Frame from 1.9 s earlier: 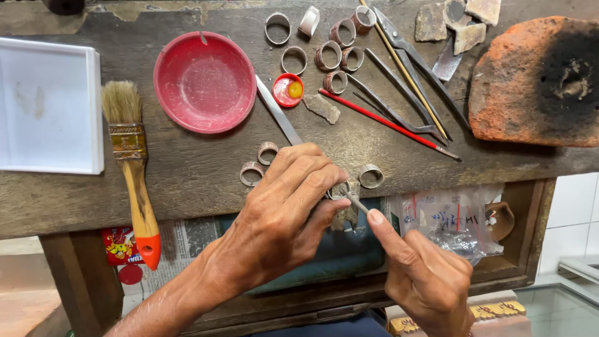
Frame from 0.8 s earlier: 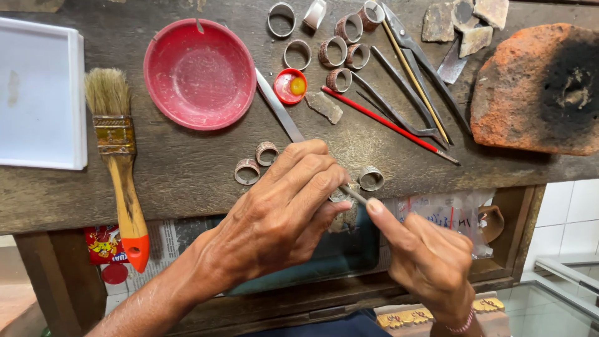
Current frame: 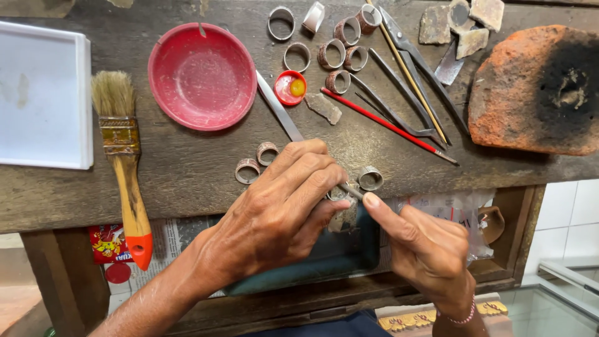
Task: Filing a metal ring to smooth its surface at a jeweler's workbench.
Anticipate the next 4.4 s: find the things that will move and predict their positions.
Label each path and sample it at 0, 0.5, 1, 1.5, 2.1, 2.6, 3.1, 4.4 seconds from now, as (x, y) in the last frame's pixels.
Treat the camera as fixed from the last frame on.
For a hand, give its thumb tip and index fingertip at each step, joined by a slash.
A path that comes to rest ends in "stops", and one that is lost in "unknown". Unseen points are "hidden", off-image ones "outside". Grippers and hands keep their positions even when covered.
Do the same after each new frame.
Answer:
small metal needle file: (354, 193) (360, 203) (352, 194) (359, 205) (359, 204) (356, 197) (359, 202) (354, 201)
right hand: (382, 219)/(373, 198) (399, 229)/(381, 214) (393, 218)/(371, 203) (392, 230)/(380, 215) (390, 231)/(377, 214) (389, 223)/(374, 210) (400, 226)/(379, 212) (390, 225)/(373, 212)

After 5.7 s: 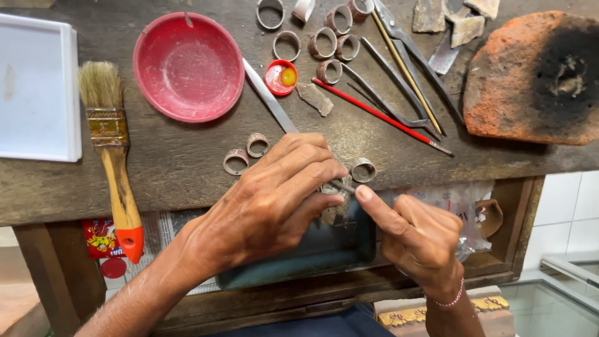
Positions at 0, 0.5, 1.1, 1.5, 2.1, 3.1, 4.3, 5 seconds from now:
silver ring: (330, 185) (332, 190) (332, 190) (330, 190) (330, 191) (330, 191) (334, 242) (334, 252)
small metal needle file: (345, 187) (351, 198) (349, 197) (354, 199) (353, 202) (347, 193) (360, 212) (345, 216)
left hand: (342, 197)/(343, 176) (342, 201)/(342, 180) (343, 200)/(343, 177) (342, 200)/(340, 180) (341, 202)/(339, 180) (342, 202)/(340, 179) (348, 260)/(337, 228) (347, 282)/(329, 252)
right hand: (391, 205)/(364, 191) (385, 222)/(369, 208) (383, 219)/(365, 205) (381, 221)/(370, 207) (381, 223)/(370, 210) (382, 219)/(362, 203) (359, 231)/(359, 217) (344, 241)/(341, 235)

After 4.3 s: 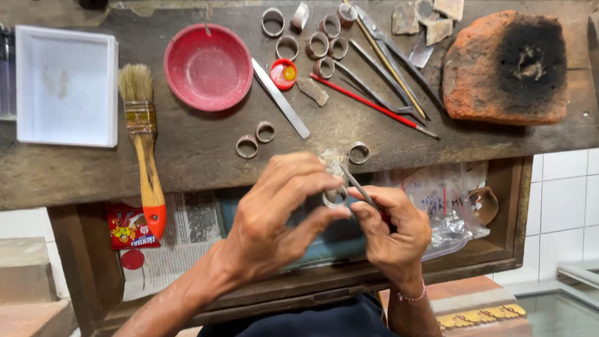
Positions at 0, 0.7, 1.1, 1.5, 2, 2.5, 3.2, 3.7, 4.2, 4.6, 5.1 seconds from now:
silver ring: (334, 196) (337, 221) (334, 218) (334, 216) (331, 216) (329, 213) (323, 209) (325, 209) (315, 202) (302, 195) (304, 195)
small metal needle file: (358, 187) (346, 195) (349, 197) (349, 202) (351, 207) (357, 202) (348, 213) (344, 219) (349, 206) (362, 206) (344, 191)
left hand: (347, 211)/(336, 182) (348, 236)/(330, 211) (342, 231)/(329, 207) (337, 232)/(331, 201) (331, 226)/(334, 204) (320, 224)/(329, 194) (312, 218)/(318, 186) (320, 228)/(327, 195) (316, 220)/(321, 189) (305, 213)/(306, 182) (307, 219)/(305, 185)
right hand: (358, 204)/(358, 193) (346, 217)/(343, 213) (349, 218)/(344, 214) (346, 220)/(341, 216) (348, 225)/(346, 220) (347, 219)/(353, 206) (340, 222)/(346, 214) (342, 223)/(344, 217) (347, 214)/(351, 207) (360, 214)/(373, 203) (348, 204)/(358, 190)

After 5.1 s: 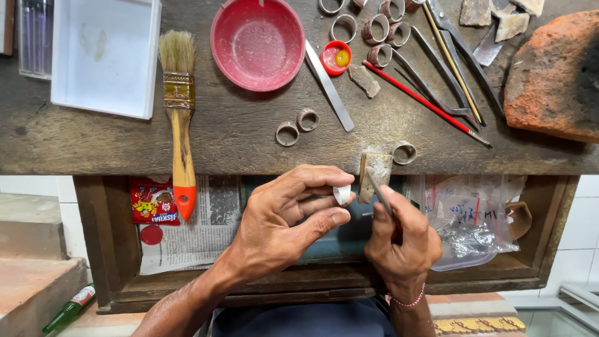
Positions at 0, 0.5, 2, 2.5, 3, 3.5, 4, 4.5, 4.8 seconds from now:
silver ring: (343, 195) (344, 197) (364, 192) (381, 163) (378, 160) (381, 158) (383, 153) stops
small metal needle file: (378, 192) (406, 203) (398, 182) (396, 181) (383, 176) (387, 181) (386, 184) stops
left hand: (344, 220)/(346, 184) (345, 219)/(350, 188) (366, 208)/(360, 172) (375, 175)/(389, 152) (376, 172)/(386, 152) (385, 167)/(385, 149) (393, 164)/(387, 143) stops
right hand: (380, 206)/(393, 193) (402, 213)/(406, 199) (401, 213)/(406, 192) (407, 220)/(415, 203) (403, 212)/(401, 190) (410, 216)/(405, 195) (412, 210)/(404, 191) (419, 209)/(407, 192) (417, 212)/(407, 195)

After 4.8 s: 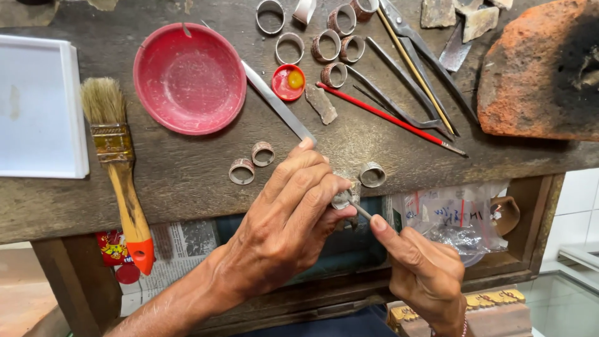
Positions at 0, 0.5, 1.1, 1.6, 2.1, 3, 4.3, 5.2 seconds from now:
silver ring: (341, 198) (342, 198) (343, 201) (340, 202) (338, 203) (337, 209) (335, 209) (339, 205)
small metal needle file: (361, 210) (355, 197) (355, 198) (360, 204) (359, 206) (353, 197) stops
right hand: (392, 235)/(379, 220) (384, 222)/(374, 206) (392, 223)/(373, 208) (389, 227)/(376, 214) (392, 228)/(377, 216) (387, 223)/(371, 207) (387, 227)/(369, 211) (381, 230)/(371, 212)

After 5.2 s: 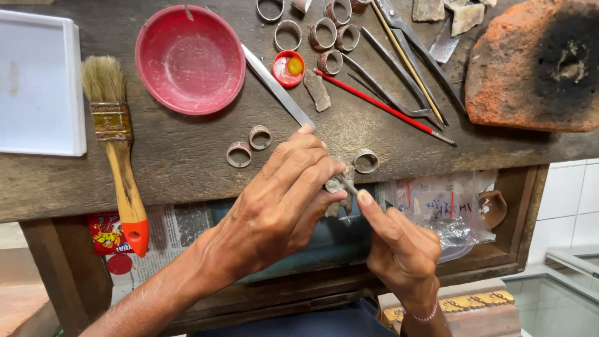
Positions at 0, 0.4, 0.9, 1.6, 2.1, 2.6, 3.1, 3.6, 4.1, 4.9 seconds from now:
small metal needle file: (349, 186) (350, 185) (351, 192) (352, 197) (350, 196) (347, 189) (350, 200) (348, 186) (354, 195) (348, 187)
right hand: (374, 215)/(364, 197) (378, 214)/(367, 196) (374, 224)/(364, 205) (380, 227)/(366, 212) (375, 230)/(364, 211) (375, 216)/(361, 201) (371, 236)/(364, 216) (375, 217)/(363, 197) (378, 223)/(368, 207) (372, 219)/(363, 200)

